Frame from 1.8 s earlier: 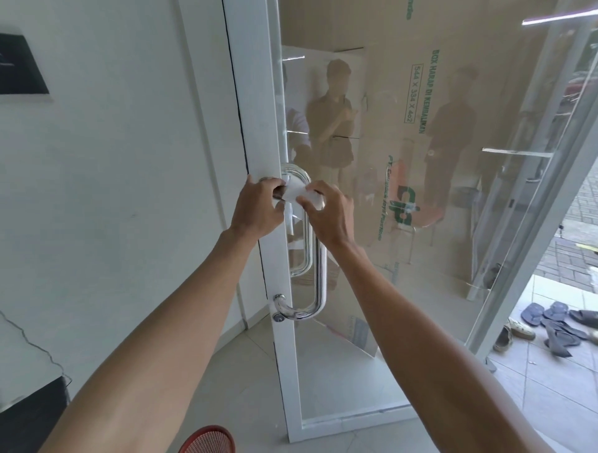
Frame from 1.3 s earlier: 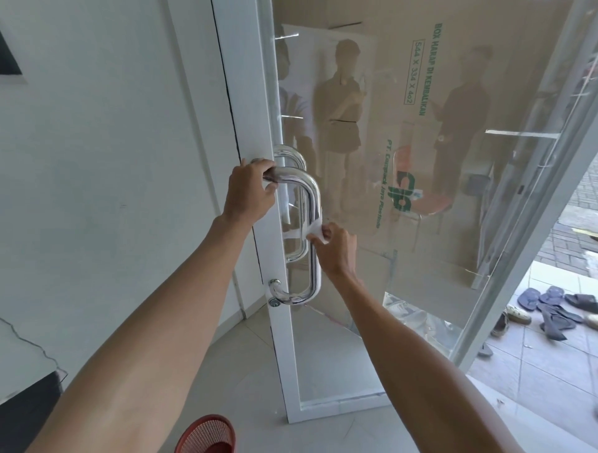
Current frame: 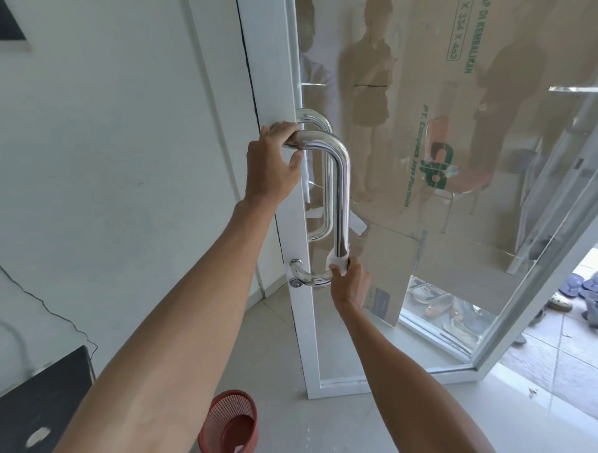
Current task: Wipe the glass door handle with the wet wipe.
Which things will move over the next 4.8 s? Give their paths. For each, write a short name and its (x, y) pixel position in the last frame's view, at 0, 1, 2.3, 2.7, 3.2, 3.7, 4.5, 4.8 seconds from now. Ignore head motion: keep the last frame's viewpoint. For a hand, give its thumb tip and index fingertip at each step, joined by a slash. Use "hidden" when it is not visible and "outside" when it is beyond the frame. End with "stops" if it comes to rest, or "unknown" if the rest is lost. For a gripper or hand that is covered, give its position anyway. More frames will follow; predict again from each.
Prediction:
white wet wipe: (337, 262) (336, 275) (325, 275) (309, 278) (304, 269) (304, 265) (302, 270) (302, 264)
left hand: (298, 152)/(299, 133) (291, 209)/(291, 168) (327, 311)/(322, 270) (318, 309)/(308, 268) (312, 303)/(297, 264) (311, 292)/(294, 261) (314, 299)/(291, 265) (310, 295)/(302, 261)
right hand: (333, 265)/(340, 267) (327, 272)/(331, 280) (331, 252)/(337, 256) (330, 253)/(336, 258) (330, 257)/(335, 260) (330, 256)/(336, 259) (329, 253)/(337, 257) (328, 253)/(336, 254)

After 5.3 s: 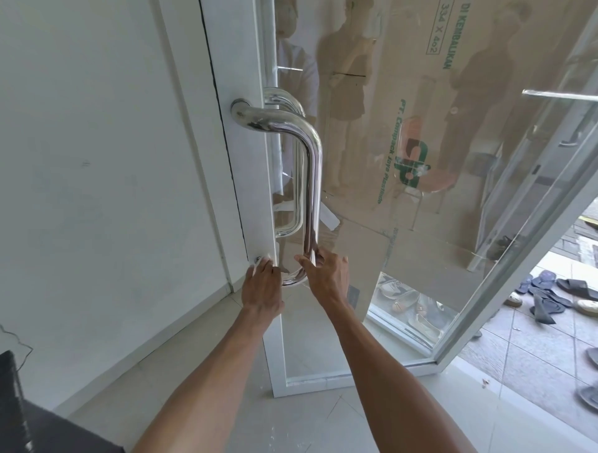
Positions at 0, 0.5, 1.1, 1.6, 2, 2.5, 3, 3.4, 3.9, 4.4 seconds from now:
white wet wipe: (265, 261) (278, 290) (266, 288) (263, 274) (297, 289) (295, 285) (306, 290) (320, 274) (310, 279) (311, 272)
left hand: (276, 294)/(275, 264) (264, 267)/(275, 271) (255, 274)/(273, 284) (277, 309)/(268, 267) (287, 306)/(282, 251) (292, 295)/(281, 242) (275, 281)/(277, 279) (272, 281)/(276, 279) (274, 280)/(274, 276) (271, 281)/(273, 275)
right hand: (297, 252)/(307, 249) (297, 258)/(305, 256) (298, 259)/(306, 257) (300, 259)/(310, 255) (300, 265)/(318, 261) (290, 288)/(293, 297) (309, 294)/(302, 295) (311, 283)/(311, 282) (302, 282)/(306, 280) (304, 276)/(309, 279)

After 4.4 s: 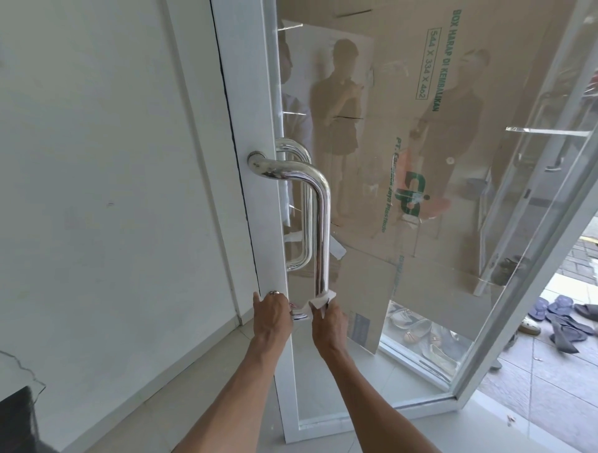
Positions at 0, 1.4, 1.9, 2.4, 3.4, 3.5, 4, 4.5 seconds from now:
white wet wipe: (321, 300) (329, 264) (330, 234) (326, 308) (322, 270) (323, 258) (319, 192) (273, 165)
left hand: (284, 309)/(286, 303) (283, 315)/(292, 307) (287, 320)/(293, 307) (286, 318)/(290, 308) (280, 315)/(289, 304) (282, 314)/(288, 305) (287, 319)/(287, 308) (237, 220)/(221, 192)
right hand: (316, 304)/(320, 306) (313, 267)/(325, 278) (309, 236)/(327, 247) (309, 318)/(316, 309) (315, 277)/(323, 274) (315, 264)/(322, 260) (313, 193)/(319, 194) (260, 170)/(281, 167)

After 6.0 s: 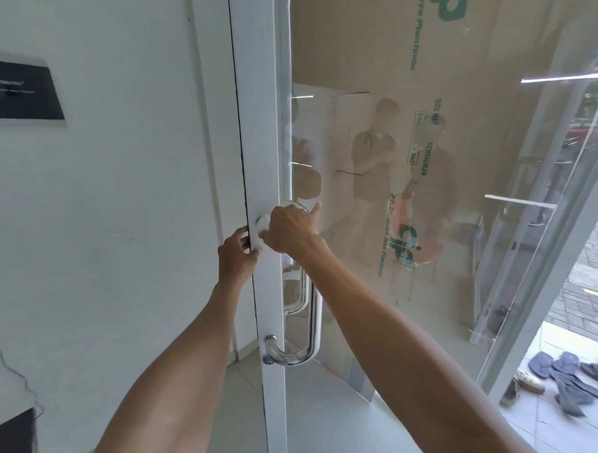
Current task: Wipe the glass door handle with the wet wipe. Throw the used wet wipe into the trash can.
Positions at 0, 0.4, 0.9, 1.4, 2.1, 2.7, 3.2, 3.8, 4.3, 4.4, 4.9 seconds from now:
white wet wipe: (261, 234) hidden hidden hidden (295, 231) (314, 294) (310, 333) (287, 366) (227, 366) (207, 363) (119, 355)
left hand: (257, 250)/(249, 228) (260, 247)/(252, 230) (255, 248)/(250, 234) (257, 245)/(248, 233) (257, 248)/(250, 233) (257, 248)/(248, 234) (257, 246)/(250, 233) (256, 247)/(250, 231) (196, 326)/(194, 312) (174, 334)/(172, 324) (117, 348)/(121, 354)
right hand: (266, 231)/(278, 231) (268, 226)/(263, 230) (267, 224)/(263, 228) (267, 230)/(265, 235) (293, 244)/(306, 229) (304, 293)/(317, 296) (302, 331)/(312, 334) (278, 369)/(286, 374) (218, 369)/(226, 368) (199, 361)/(206, 360) (115, 354)/(115, 358)

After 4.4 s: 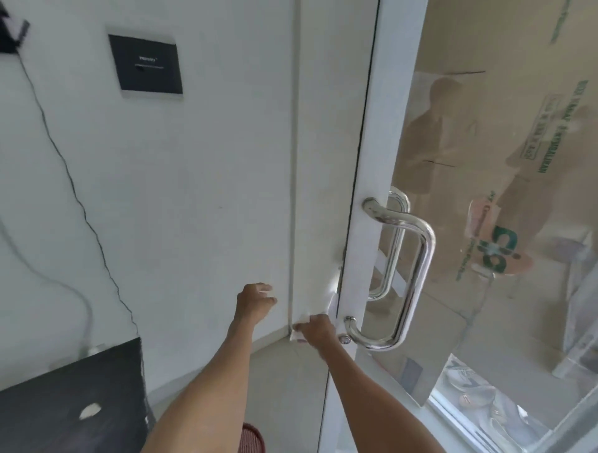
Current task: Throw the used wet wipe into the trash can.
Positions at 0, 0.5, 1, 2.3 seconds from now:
white wet wipe: (299, 333) (227, 309) (217, 345) outside
left hand: (274, 300)/(271, 290) (227, 302)/(228, 309) (223, 352)/(216, 349) outside
right hand: (293, 329)/(298, 329) (225, 307)/(224, 311) (220, 349)/(219, 340) outside

